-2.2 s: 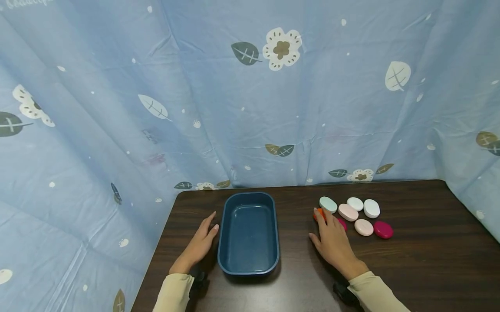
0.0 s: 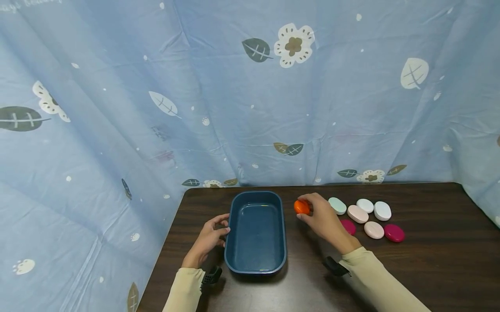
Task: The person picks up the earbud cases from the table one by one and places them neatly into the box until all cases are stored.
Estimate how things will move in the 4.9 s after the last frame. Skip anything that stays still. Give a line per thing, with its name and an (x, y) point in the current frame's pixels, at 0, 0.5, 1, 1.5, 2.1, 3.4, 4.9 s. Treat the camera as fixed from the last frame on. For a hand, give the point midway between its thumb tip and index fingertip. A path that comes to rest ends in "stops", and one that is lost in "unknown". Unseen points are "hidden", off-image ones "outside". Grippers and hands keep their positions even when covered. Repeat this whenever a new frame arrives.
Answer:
orange round earbud case: (302, 207) (280, 206) (266, 207) (257, 208) (252, 209) (245, 215) (245, 215)
right hand: (298, 209) (276, 209) (260, 209) (251, 210) (249, 212) (298, 208) (344, 229)

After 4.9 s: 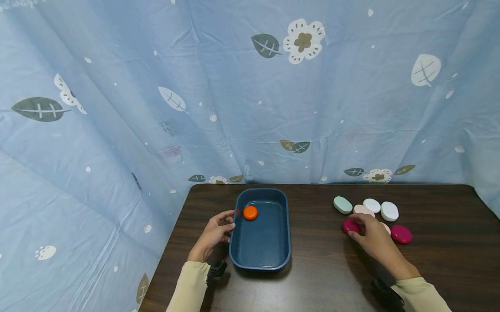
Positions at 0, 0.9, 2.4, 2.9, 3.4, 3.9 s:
magenta earbud case: (352, 226) (343, 229) (307, 209) (284, 200) (272, 199) (268, 202)
right hand: (350, 228) (340, 232) (303, 211) (280, 203) (267, 202) (264, 204)

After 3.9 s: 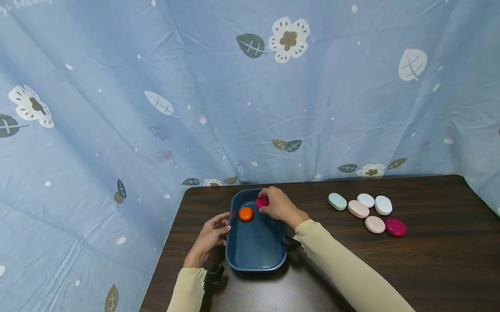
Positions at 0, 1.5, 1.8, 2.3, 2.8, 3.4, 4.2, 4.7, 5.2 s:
pale mint earbud case: (337, 201) (337, 201) (337, 201) (337, 201) (337, 201) (330, 206) (321, 206) (302, 204) (280, 208)
right hand: (258, 205) (308, 203) (326, 202) (336, 202) (335, 204) (330, 209) (321, 208) (302, 205) (278, 210)

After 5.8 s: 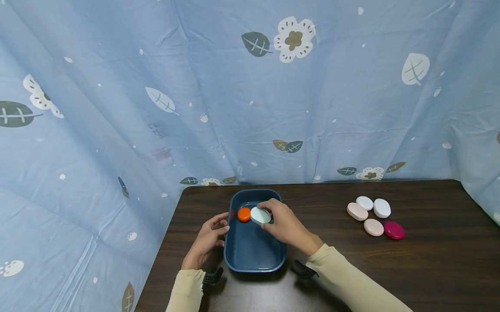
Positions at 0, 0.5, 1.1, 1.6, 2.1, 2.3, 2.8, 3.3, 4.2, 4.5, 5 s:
pale mint earbud case: (260, 216) (252, 221) (246, 224) (245, 229) stops
pale pink oblong earbud case: (357, 211) (357, 211) (357, 211) (357, 211) (357, 211) (357, 211) (357, 211) (357, 211) (358, 211) (354, 213) (346, 215)
right hand: (257, 219) (248, 224) (242, 228) (245, 224) (280, 214) (297, 213) (329, 215) (356, 214) (360, 215) (354, 215) (346, 216)

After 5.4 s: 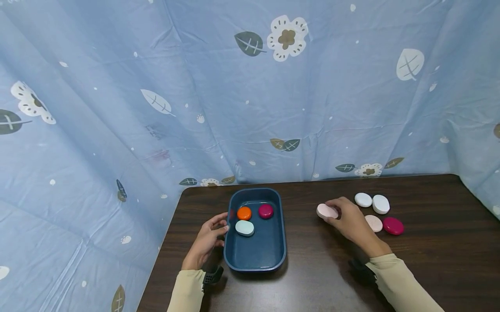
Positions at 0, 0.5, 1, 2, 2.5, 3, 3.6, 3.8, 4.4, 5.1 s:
pale pink oblong earbud case: (327, 211) (302, 210) (279, 211) (261, 218) (260, 220) (269, 224) stops
right hand: (326, 214) (300, 211) (276, 213) (258, 221) (257, 223) (266, 217) (311, 212) (326, 214) (362, 222) (372, 224)

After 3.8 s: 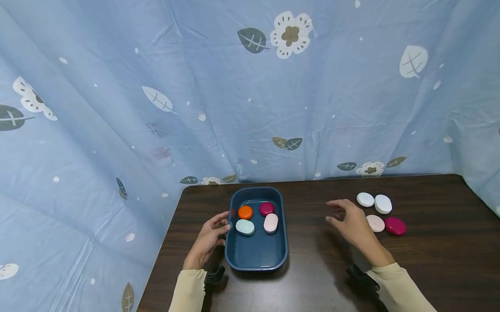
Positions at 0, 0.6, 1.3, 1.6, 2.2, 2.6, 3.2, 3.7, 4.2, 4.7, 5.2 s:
pale pink oval earbud case: (375, 224) (375, 224) (375, 223) (373, 222) (373, 222) (372, 222) (372, 223) (368, 224) (348, 223) (316, 220) (291, 218)
right hand: (328, 213) (364, 221) (374, 223) (373, 224) (373, 224) (372, 224) (372, 225) (368, 225) (348, 225) (315, 222) (289, 220)

